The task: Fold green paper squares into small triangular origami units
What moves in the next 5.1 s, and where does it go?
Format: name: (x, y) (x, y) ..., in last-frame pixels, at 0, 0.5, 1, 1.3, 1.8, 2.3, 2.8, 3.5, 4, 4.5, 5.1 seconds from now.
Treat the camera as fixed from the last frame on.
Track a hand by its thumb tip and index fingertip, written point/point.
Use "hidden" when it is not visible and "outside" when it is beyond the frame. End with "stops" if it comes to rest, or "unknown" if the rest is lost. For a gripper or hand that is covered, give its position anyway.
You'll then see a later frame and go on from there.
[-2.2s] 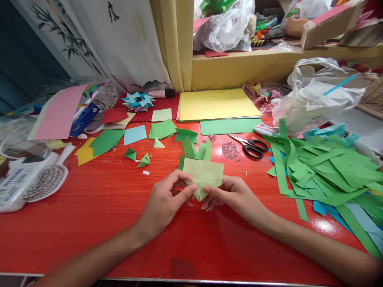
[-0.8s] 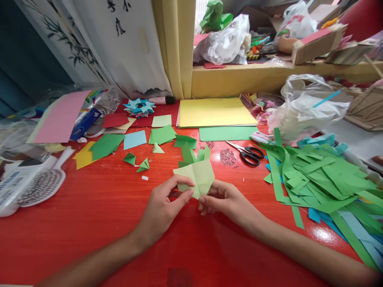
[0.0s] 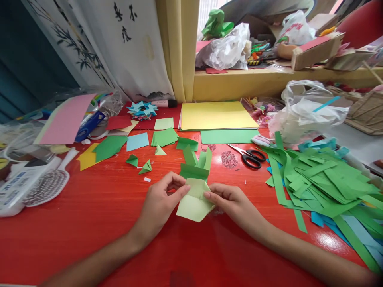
light green origami paper: (195, 200) (206, 205) (208, 210) (208, 211) (210, 215) (207, 224) (210, 214) (206, 200) (204, 198) (200, 194) (204, 189)
left hand: (190, 185)/(186, 190) (190, 206)/(203, 201) (192, 210)/(206, 205) (192, 210)/(203, 207) (198, 209)/(206, 205) (199, 199)/(203, 191) (198, 199)/(202, 188) (197, 200)/(203, 188) (196, 192)/(197, 184) (194, 192)/(191, 178) (191, 190)/(193, 190)
right hand: (206, 190)/(204, 202) (208, 187)/(199, 188) (208, 189)/(198, 193) (207, 191)/(198, 194) (205, 194)/(200, 198) (203, 203)/(200, 209) (208, 191)/(207, 200) (209, 187)/(211, 201) (208, 190)/(205, 198) (205, 192)/(209, 202) (208, 189)/(205, 188)

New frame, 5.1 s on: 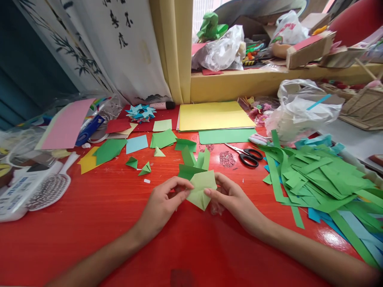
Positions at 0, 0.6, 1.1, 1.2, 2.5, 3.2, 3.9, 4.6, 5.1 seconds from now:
light green origami paper: (202, 189) (199, 191) (200, 196) (200, 196) (196, 201) (198, 212) (200, 218) (206, 201) (202, 208)
left hand: (190, 191)/(191, 191) (191, 188)/(186, 184) (192, 190)/(188, 187) (192, 190)/(187, 190) (190, 188)/(194, 183) (195, 194)/(193, 203) (198, 198)/(196, 205) (194, 191)/(196, 194) (196, 193)/(194, 200)
right hand: (205, 190)/(203, 188) (208, 185)/(213, 200) (208, 184)/(211, 199) (208, 184)/(212, 199) (202, 193)/(198, 191) (200, 197)/(197, 207) (198, 205)/(207, 218) (202, 192)/(204, 200) (200, 198)/(203, 207)

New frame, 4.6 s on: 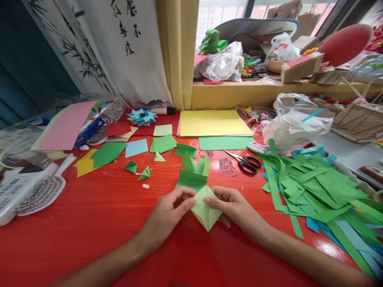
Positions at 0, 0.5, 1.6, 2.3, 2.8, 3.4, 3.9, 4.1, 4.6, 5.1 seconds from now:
light green origami paper: (206, 208) (202, 215) (201, 208) (199, 202) (201, 203) (199, 210) (196, 198) (195, 199) (201, 200) (198, 204)
left hand: (195, 198)/(196, 201) (197, 200)/(194, 207) (194, 201)/(197, 198) (193, 200)/(194, 197) (192, 199)/(195, 197) (194, 200)/(195, 203) (188, 192)/(193, 177) (191, 200)/(193, 173) (189, 202)/(203, 186) (195, 201)/(203, 194)
right hand: (203, 198)/(204, 207) (200, 205)/(203, 214) (203, 197)/(208, 209) (204, 199)/(200, 206) (210, 196)/(201, 196) (207, 202)/(200, 204) (209, 208)/(197, 205) (206, 208)/(203, 209) (202, 207)/(199, 197) (204, 201)/(203, 208)

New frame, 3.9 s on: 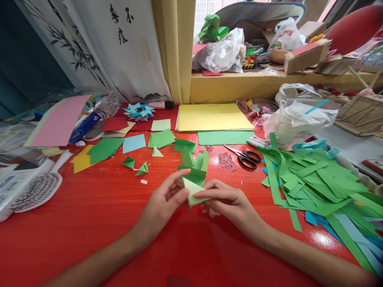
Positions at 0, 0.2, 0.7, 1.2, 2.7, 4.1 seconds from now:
light green origami paper: (194, 193) (193, 194) (199, 195) (197, 198) (204, 190) (205, 186)
left hand: (186, 187)/(191, 172) (189, 194)/(191, 167) (187, 197)/(201, 181) (194, 196)/(202, 189) (199, 187)/(201, 192) (197, 190)/(202, 193)
right hand: (207, 202)/(196, 200) (204, 203)/(201, 204) (200, 202)/(197, 192) (202, 195)/(201, 203) (210, 187)/(215, 196) (214, 185)/(213, 185)

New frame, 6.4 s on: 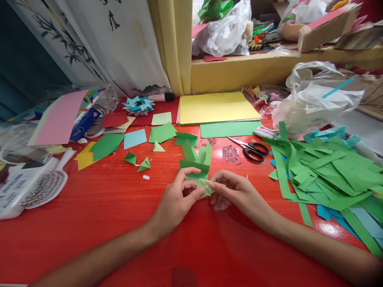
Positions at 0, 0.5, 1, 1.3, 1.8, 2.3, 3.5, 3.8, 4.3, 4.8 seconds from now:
light green origami paper: (205, 188) (204, 182) (204, 191) (203, 194) (207, 193) (202, 191) (205, 187) (204, 200) (202, 197) (184, 181)
left hand: (204, 188)/(199, 176) (204, 188)/(201, 177) (203, 185)/(199, 192) (203, 184)/(198, 195) (207, 200)/(216, 182) (202, 184)/(196, 203) (201, 186)/(194, 201) (205, 190)/(203, 202) (206, 197)/(202, 207) (195, 207)/(200, 214)
right hand: (210, 184)/(211, 189) (210, 181)/(209, 185) (207, 190)/(208, 199) (207, 192)/(207, 204) (210, 191)/(216, 208) (205, 197)/(200, 197) (208, 189)/(216, 207) (204, 198)/(217, 214) (207, 203)/(219, 216) (205, 211)/(210, 221)

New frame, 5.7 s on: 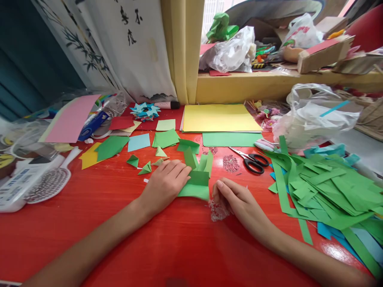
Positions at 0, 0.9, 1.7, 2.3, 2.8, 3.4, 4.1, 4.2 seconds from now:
dark green paper square: (195, 185) (207, 203) (213, 210) (215, 209) (217, 214) (217, 207) (212, 209) (211, 213)
left hand: (186, 175)/(189, 168) (193, 192)/(196, 192) (196, 209)/(206, 207) (199, 208)/(207, 207) (204, 203)/(210, 204) (202, 199)/(205, 190) (201, 195)/(197, 205) (200, 193)/(198, 205)
right hand: (218, 181)/(218, 198) (215, 186)/(204, 195) (215, 185)/(212, 199) (212, 195)/(210, 200) (210, 200)/(203, 185) (210, 199)/(205, 180) (211, 194)/(203, 181) (213, 192)/(203, 182)

